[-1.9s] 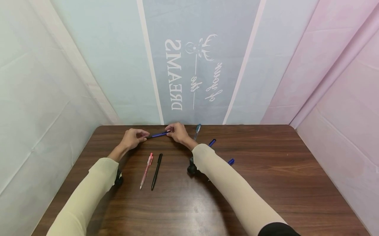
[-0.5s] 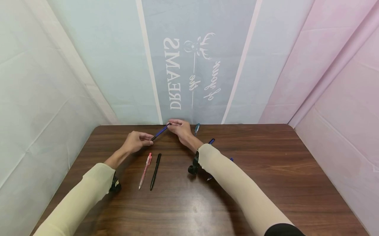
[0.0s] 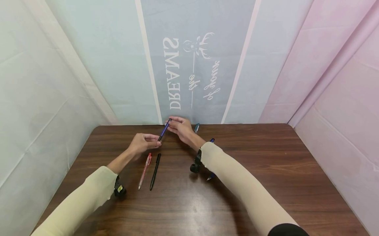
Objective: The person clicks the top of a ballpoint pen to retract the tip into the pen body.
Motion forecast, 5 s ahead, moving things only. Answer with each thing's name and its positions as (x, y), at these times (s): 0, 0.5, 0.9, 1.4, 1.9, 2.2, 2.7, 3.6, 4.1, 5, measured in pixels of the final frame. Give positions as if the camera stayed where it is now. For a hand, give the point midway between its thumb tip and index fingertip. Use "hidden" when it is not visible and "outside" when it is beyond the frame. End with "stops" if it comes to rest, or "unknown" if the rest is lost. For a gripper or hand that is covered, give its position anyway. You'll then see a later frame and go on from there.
blue pen with black grip: (164, 131) (166, 132) (167, 134) (168, 136) (169, 136) (169, 138) (169, 139) (168, 142) (167, 145) (167, 157)
left hand: (161, 142) (167, 143) (170, 145) (170, 147) (171, 147) (171, 148) (171, 149) (169, 152) (168, 156) (169, 169)
right hand: (170, 120) (169, 121) (169, 122) (169, 123) (170, 124) (171, 126) (171, 127) (169, 129) (168, 133) (170, 144)

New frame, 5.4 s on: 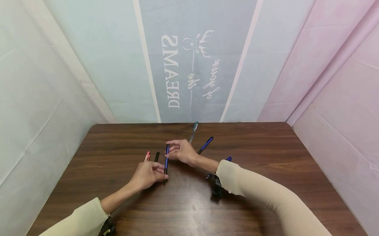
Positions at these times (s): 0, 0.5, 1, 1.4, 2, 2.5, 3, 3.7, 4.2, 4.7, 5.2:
blue pen with black grip: (166, 163) (166, 170) stops
left hand: (168, 175) (168, 182) (167, 183) (167, 184) (167, 182) (168, 170) (173, 159) (177, 145) (182, 138) (185, 134) (189, 133)
right hand: (168, 150) (168, 156) (169, 158) (168, 159) (170, 159) (174, 153) (183, 147) (195, 137) (201, 131) (203, 124) (200, 122)

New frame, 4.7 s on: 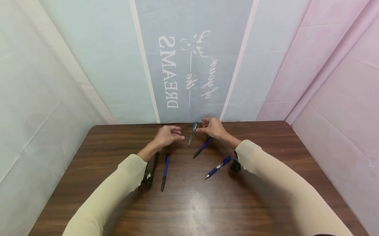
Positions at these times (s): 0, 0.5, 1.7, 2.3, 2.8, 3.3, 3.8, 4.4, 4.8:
left hand: (184, 134) (188, 133) (192, 140) (193, 139) stops
right hand: (202, 124) (199, 122) (197, 128) (197, 127) (196, 124) (194, 122) (193, 120) stops

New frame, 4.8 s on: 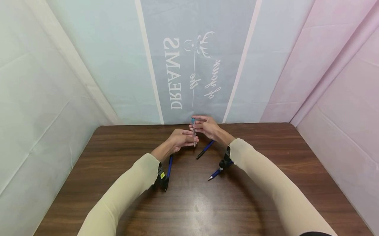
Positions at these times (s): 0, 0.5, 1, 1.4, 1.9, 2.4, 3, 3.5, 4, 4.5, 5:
clear pen with light blue cap: (194, 133) (193, 133) (193, 134) (193, 135) (193, 138) (190, 144) (187, 154) (185, 163) (184, 168) (182, 170) (182, 170)
left hand: (198, 137) (198, 137) (198, 139) (197, 140) (197, 144) (194, 149) (190, 159) (188, 168) (185, 175) stops
right hand: (196, 121) (194, 122) (195, 122) (194, 123) (194, 126) (191, 131) (189, 140) (186, 149) (186, 156) stops

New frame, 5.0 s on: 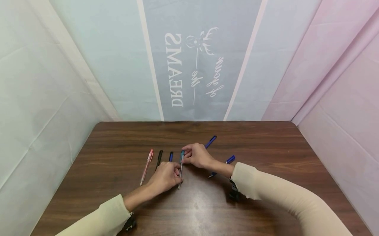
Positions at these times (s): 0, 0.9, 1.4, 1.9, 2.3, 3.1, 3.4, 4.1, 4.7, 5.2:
left hand: (184, 177) (182, 178) (180, 161) (184, 151) (191, 148) (204, 146) (205, 148) (206, 150) stops
right hand: (184, 157) (185, 156) (192, 150) (203, 147) (214, 145) (220, 139) (219, 138) (218, 138) (217, 138) (216, 135)

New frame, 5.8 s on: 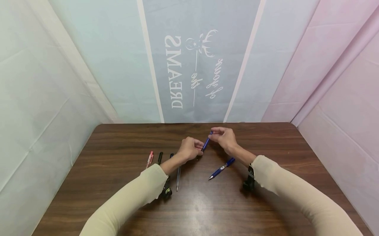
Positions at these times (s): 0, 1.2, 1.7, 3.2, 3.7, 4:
blue pen with black grip: (206, 143) (204, 145) (204, 145) (201, 149) (200, 151) (197, 154)
left hand: (207, 151) (208, 151) (208, 150) (205, 153) (203, 156) (201, 159)
right hand: (213, 133) (207, 131) (205, 131) (201, 135) (201, 137) (199, 139)

